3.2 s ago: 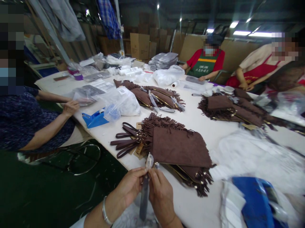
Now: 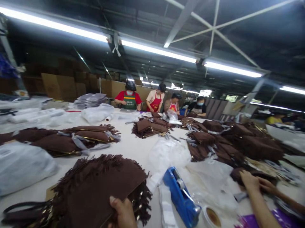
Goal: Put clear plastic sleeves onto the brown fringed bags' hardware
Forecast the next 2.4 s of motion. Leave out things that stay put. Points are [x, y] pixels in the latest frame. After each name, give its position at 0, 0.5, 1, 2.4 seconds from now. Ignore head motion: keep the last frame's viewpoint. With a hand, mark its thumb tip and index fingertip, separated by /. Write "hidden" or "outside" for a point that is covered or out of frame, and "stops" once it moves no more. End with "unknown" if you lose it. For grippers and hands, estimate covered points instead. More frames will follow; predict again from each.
brown fringed bag: [102, 190] [157, 155] [182, 139] hidden
long clear plastic sleeve: hidden [143, 190] [177, 140] hidden
brown fringed bag: hidden [109, 179] [109, 179] [98, 194]
right hand: [113, 195]/[112, 195] [170, 149]/[168, 150] unknown

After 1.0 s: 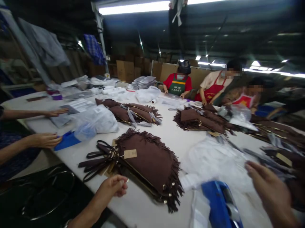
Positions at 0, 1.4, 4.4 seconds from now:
brown fringed bag: [148, 161] [139, 164] [145, 160]
left hand: [127, 179]/[127, 180] [113, 186]/[117, 178] [129, 203]/[128, 202]

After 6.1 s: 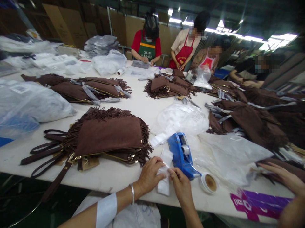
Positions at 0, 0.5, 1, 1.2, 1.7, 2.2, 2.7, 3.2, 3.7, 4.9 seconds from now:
small clear plastic sleeve: [164, 170] [165, 171] [164, 182] [149, 185] [119, 184] [69, 188] [46, 184] [53, 186] [54, 179] [49, 183]
left hand: [165, 175]/[166, 167] [165, 173]/[167, 167] [161, 171]/[166, 163] [144, 164]/[153, 167] [115, 186]/[113, 192] [60, 197]/[63, 204] [39, 186]/[45, 189] [53, 186]/[56, 190] [45, 196]/[55, 189] [38, 196]/[44, 199]
right hand: [171, 170]/[170, 176] [171, 170]/[169, 172] [172, 194]/[170, 198] [163, 181]/[163, 188] [121, 182]/[124, 184] [79, 175]/[85, 174] [64, 162]/[73, 165] [57, 168]/[68, 170] [59, 168]/[67, 169] [59, 168]/[69, 166]

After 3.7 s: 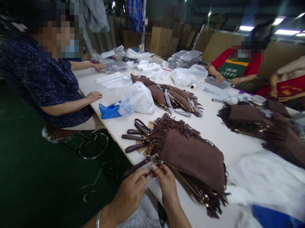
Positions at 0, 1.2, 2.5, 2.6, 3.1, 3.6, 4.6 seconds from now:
small clear plastic sleeve: [149, 173] [144, 172] [156, 173] [157, 172] [162, 168] [159, 173] [159, 171]
left hand: [144, 185]/[149, 183] [136, 178]/[137, 183] [158, 167]/[161, 175] [159, 166]/[162, 175] [162, 163]/[164, 169] [161, 162]/[164, 163] [163, 162]/[161, 164]
right hand: [155, 166]/[155, 169] [155, 167]/[158, 167] [163, 173]/[160, 172] [164, 172]/[161, 172] [165, 167]/[163, 168] [167, 166]/[164, 168] [164, 166]/[163, 166]

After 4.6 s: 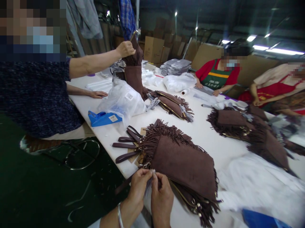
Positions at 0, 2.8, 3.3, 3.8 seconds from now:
right hand: [155, 176]/[154, 176] outside outside outside/[194, 226]

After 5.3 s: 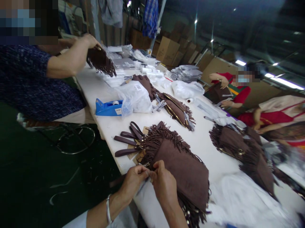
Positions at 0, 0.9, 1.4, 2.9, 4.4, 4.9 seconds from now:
small clear plastic sleeve: [147, 179] [149, 181] [150, 180] [147, 191] [154, 184] [153, 189]
left hand: [152, 172]/[150, 175] [151, 172]/[150, 175] [152, 172]/[150, 175] [154, 179]/[151, 177] [160, 182]/[156, 181] unknown
right hand: [156, 173]/[155, 169] [155, 176]/[153, 179] [150, 184]/[150, 176] [154, 179]/[149, 179] unknown

